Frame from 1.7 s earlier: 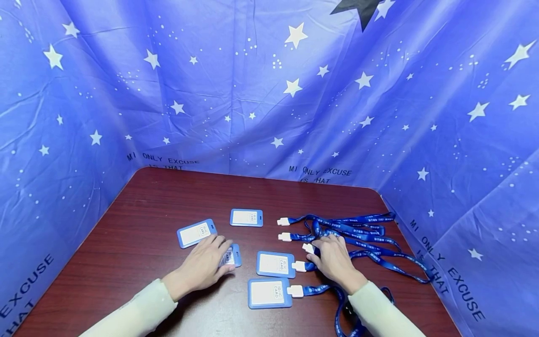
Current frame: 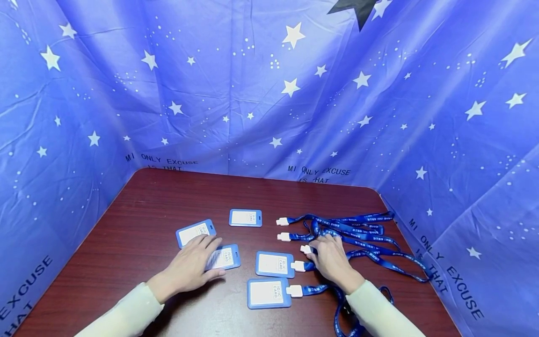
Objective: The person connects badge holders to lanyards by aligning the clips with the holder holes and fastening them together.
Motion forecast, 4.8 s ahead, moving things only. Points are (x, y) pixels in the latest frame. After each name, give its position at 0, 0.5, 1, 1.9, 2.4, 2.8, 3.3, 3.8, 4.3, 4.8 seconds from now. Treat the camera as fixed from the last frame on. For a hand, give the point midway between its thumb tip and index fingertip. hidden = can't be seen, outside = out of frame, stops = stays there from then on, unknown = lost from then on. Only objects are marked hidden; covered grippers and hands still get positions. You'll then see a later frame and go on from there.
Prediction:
right hand: (315, 251) (312, 248) (308, 247) (298, 245) (293, 243) (289, 242) (283, 241) (279, 242) (276, 242) (272, 244)

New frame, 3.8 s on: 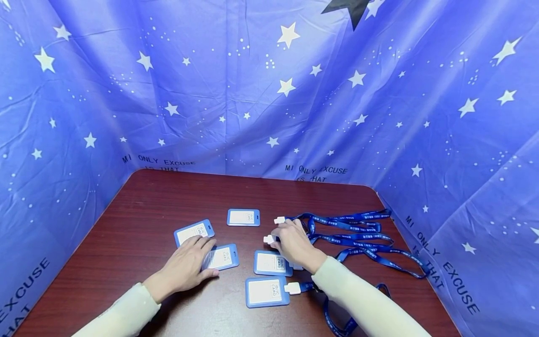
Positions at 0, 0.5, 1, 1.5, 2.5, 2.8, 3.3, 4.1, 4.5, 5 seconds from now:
right hand: (277, 241) (274, 241) (270, 244) (267, 243) (262, 247) (258, 247) (256, 250) (253, 251) stops

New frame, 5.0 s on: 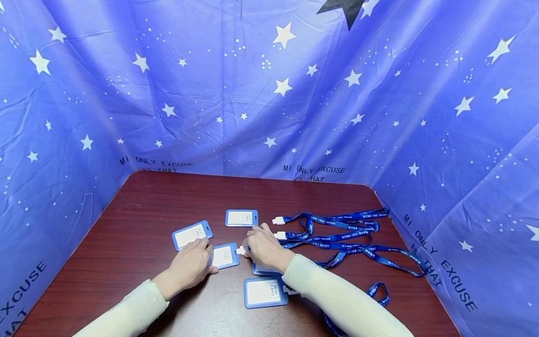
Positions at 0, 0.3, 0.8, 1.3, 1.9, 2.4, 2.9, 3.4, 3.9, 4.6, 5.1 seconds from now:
left hand: (220, 263) (219, 263) (220, 262) (220, 261) (222, 260) (221, 259) (223, 256) (226, 254) (228, 252) (232, 254) (228, 257)
right hand: (250, 254) (250, 253) (250, 255) (250, 255) (249, 254) (249, 245) (254, 235) (259, 240) (265, 241) (273, 239) (281, 237)

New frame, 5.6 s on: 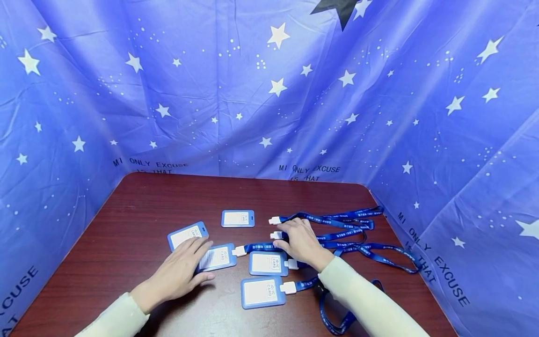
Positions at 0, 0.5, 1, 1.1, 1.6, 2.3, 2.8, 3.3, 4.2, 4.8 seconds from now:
right hand: (282, 235) (284, 234) (284, 233) (283, 232) (283, 236) (285, 238) (286, 239) (281, 236) (274, 233) (271, 234)

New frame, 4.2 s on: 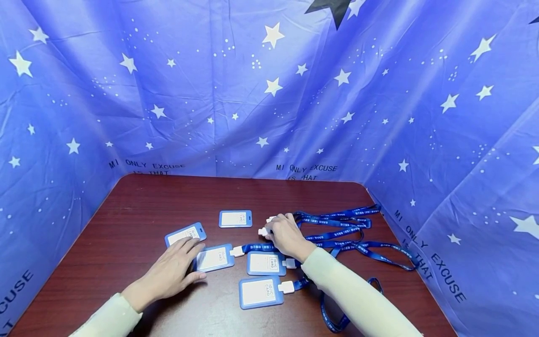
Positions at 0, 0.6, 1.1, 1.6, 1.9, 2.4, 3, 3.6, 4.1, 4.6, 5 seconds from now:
blue lanyard with white clip: (331, 235) (330, 235) (329, 235) (329, 236) (328, 236) (326, 236) (325, 236) (325, 236) (323, 236) stops
left hand: (212, 260) (205, 249) (201, 237) (194, 234) (192, 233) (191, 237) stops
right hand: (271, 233) (268, 234) (267, 234) (266, 235) (265, 236) (263, 235) (263, 235) (262, 234) (259, 234) (257, 235) (254, 236)

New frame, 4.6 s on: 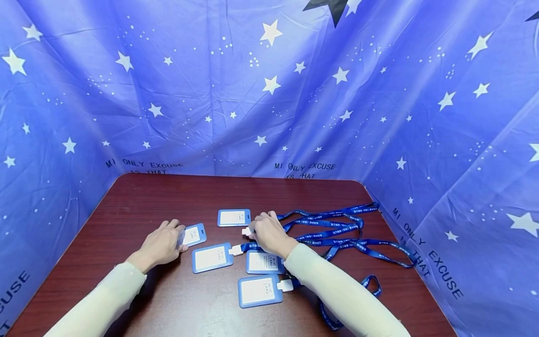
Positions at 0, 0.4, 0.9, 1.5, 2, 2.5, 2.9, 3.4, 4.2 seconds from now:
blue lanyard with white clip: (320, 236) (318, 236) (315, 236) (312, 237) (311, 237) (307, 238) (304, 238) (300, 238) (299, 239)
right hand: (255, 234) (253, 235) (250, 236) (246, 238) (242, 238) (237, 237) (233, 236) (226, 236) (224, 237)

